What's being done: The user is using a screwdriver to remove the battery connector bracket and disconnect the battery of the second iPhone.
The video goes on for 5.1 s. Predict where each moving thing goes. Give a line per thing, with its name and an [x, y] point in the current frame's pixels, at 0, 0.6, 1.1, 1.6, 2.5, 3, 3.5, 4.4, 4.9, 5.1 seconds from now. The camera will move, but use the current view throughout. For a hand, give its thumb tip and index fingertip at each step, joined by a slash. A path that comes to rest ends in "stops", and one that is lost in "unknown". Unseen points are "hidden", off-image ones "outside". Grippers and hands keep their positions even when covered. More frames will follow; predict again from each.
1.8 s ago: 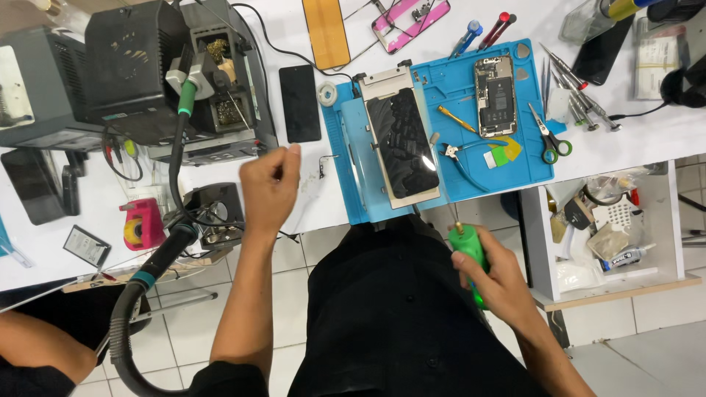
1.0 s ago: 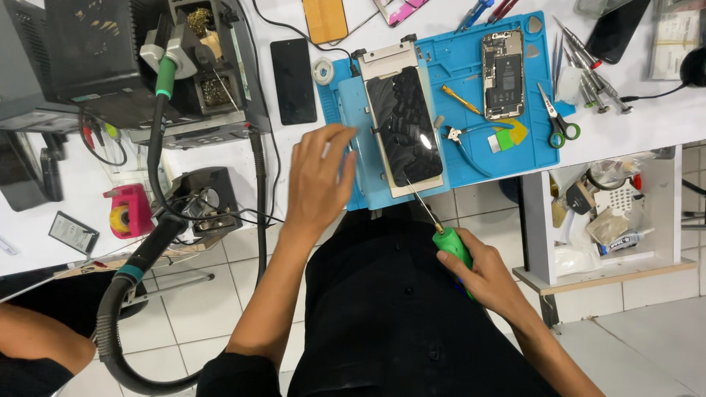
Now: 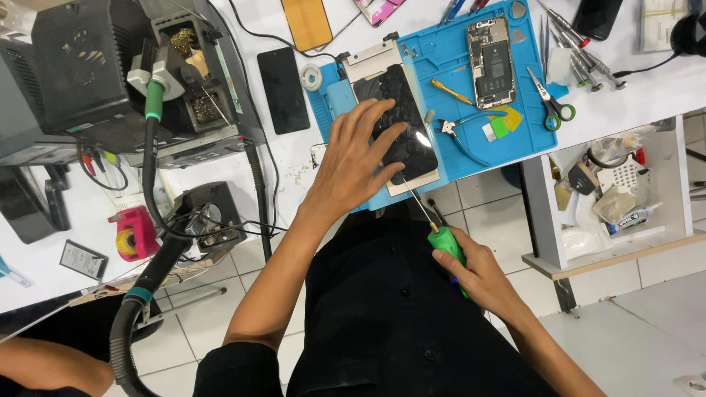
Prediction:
left hand: [405, 162]/[406, 127] [404, 162]/[405, 127] [403, 161]/[405, 126] [413, 175]/[409, 154] [311, 165]/[299, 145] [399, 158]/[404, 143] [399, 158]/[405, 143] [400, 158]/[406, 142] [403, 164]/[403, 141] [409, 169]/[404, 149]

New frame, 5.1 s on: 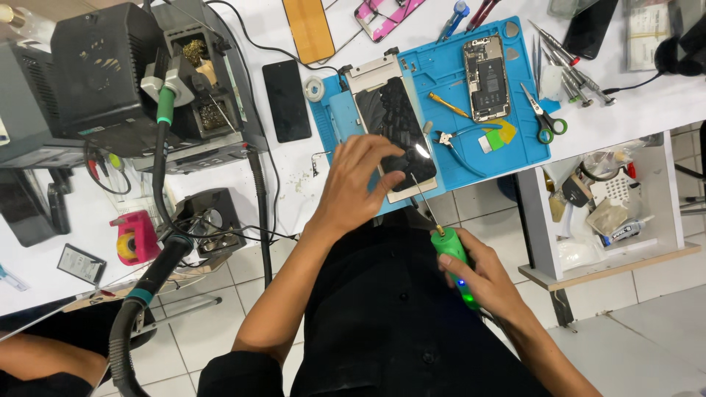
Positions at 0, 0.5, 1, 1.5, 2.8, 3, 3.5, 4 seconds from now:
green rotary tool with thin metal rod: [451, 249] [429, 255] [447, 248] [446, 250] [443, 253] [442, 254] [449, 251] [431, 251]
left hand: [407, 175]/[403, 156] [363, 182]/[367, 193] [295, 174]/[294, 189] [361, 171]/[360, 155] [399, 169]/[397, 135] [399, 170]/[397, 136] [404, 183]/[396, 159] [383, 197]/[382, 199]
right hand: [441, 258]/[432, 240] [418, 270]/[416, 238] [437, 258]/[437, 241] [435, 258]/[435, 243] [434, 262]/[432, 247] [433, 263]/[431, 247] [435, 261]/[432, 242] [420, 262]/[418, 236]

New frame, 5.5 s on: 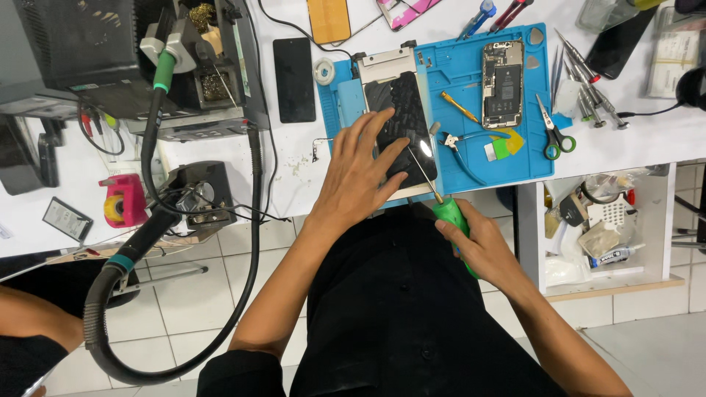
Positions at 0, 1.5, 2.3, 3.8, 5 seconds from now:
green rotary tool with thin metal rod: [451, 218] [446, 229] [429, 238] [461, 215] [447, 219]
left hand: [406, 170]/[406, 142] [416, 171]/[412, 175] [381, 165]/[386, 173] [294, 141]/[300, 164] [405, 171]/[400, 131]
right hand: [440, 223]/[439, 215] [434, 243]/[424, 219] [408, 265]/[405, 232] [443, 236]/[445, 202] [433, 220]/[435, 223]

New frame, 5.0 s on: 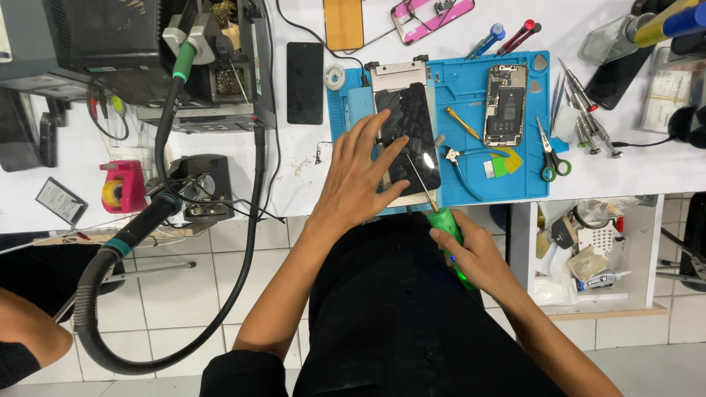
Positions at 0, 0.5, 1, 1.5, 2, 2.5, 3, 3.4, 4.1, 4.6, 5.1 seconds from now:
green rotary tool with thin metal rod: [446, 229] [439, 228] [439, 230] [448, 232] [432, 244] [434, 243] [448, 239] [446, 237] [445, 239] stops
left hand: [409, 179]/[408, 140] [408, 179]/[407, 140] [412, 181]/[409, 139] [418, 196]/[408, 135] [393, 173]/[394, 185] [395, 181]/[399, 163] [312, 141]/[316, 172] [294, 168]/[292, 148] [405, 186]/[408, 149] stops
right hand: [432, 229]/[433, 232] [427, 233]/[429, 233] [429, 236]/[431, 233] [436, 238]/[432, 232] [422, 257]/[412, 243] [424, 255]/[414, 237] [439, 247]/[431, 232] [436, 243]/[434, 231] [436, 244]/[435, 235] [432, 247]/[431, 235] [431, 249]/[430, 236]

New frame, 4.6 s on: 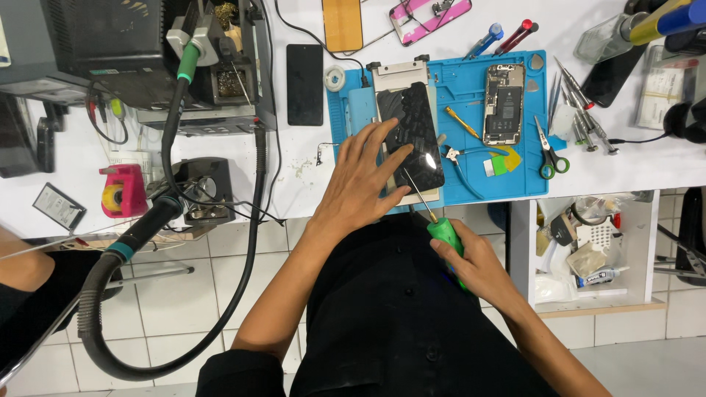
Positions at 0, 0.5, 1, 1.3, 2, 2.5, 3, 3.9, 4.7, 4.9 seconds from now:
green rotary tool with thin metal rod: [446, 237] [445, 238] [444, 240] [447, 240] [436, 255] [434, 260] [430, 260] [459, 238] [485, 189] [484, 187]
left hand: [411, 185]/[413, 149] [410, 186]/[412, 149] [410, 186]/[412, 149] [413, 189]/[414, 147] [398, 189]/[395, 195] [381, 196]/[390, 195] [379, 192]/[378, 204] [301, 168]/[303, 154] [414, 196]/[409, 156] [415, 196]/[409, 155]
right hand: [436, 245]/[435, 234] [436, 247]/[433, 234] [435, 249]/[434, 236] [437, 250]/[436, 234] [416, 282]/[417, 240] [407, 292]/[413, 238] [405, 294]/[413, 242] [448, 253]/[445, 223] [492, 205]/[477, 173] [490, 203]/[474, 174]

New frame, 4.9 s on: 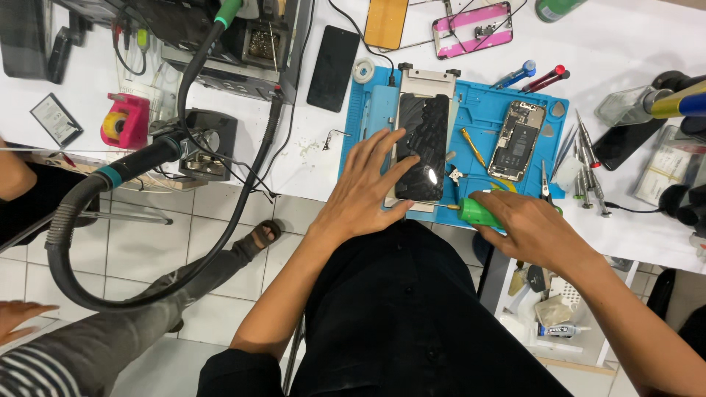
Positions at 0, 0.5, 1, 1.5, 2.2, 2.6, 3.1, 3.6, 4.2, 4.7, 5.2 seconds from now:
left hand: [412, 201]/[418, 159] [413, 198]/[418, 158] [413, 197]/[419, 158] [417, 194]/[417, 164] [336, 149]/[338, 162] [317, 148]/[311, 163] [391, 179]/[397, 151] [409, 195]/[415, 157] [409, 195]/[415, 157] [409, 197]/[415, 157] [411, 186]/[408, 192]
right hand: [481, 229]/[473, 196] [480, 227]/[472, 194] [479, 227]/[473, 194] [479, 223]/[476, 190] [482, 223]/[484, 187] [476, 224]/[472, 193] [475, 226]/[470, 194] [475, 223]/[471, 192] [475, 218]/[473, 186] [475, 219]/[474, 188] [468, 232]/[464, 203]

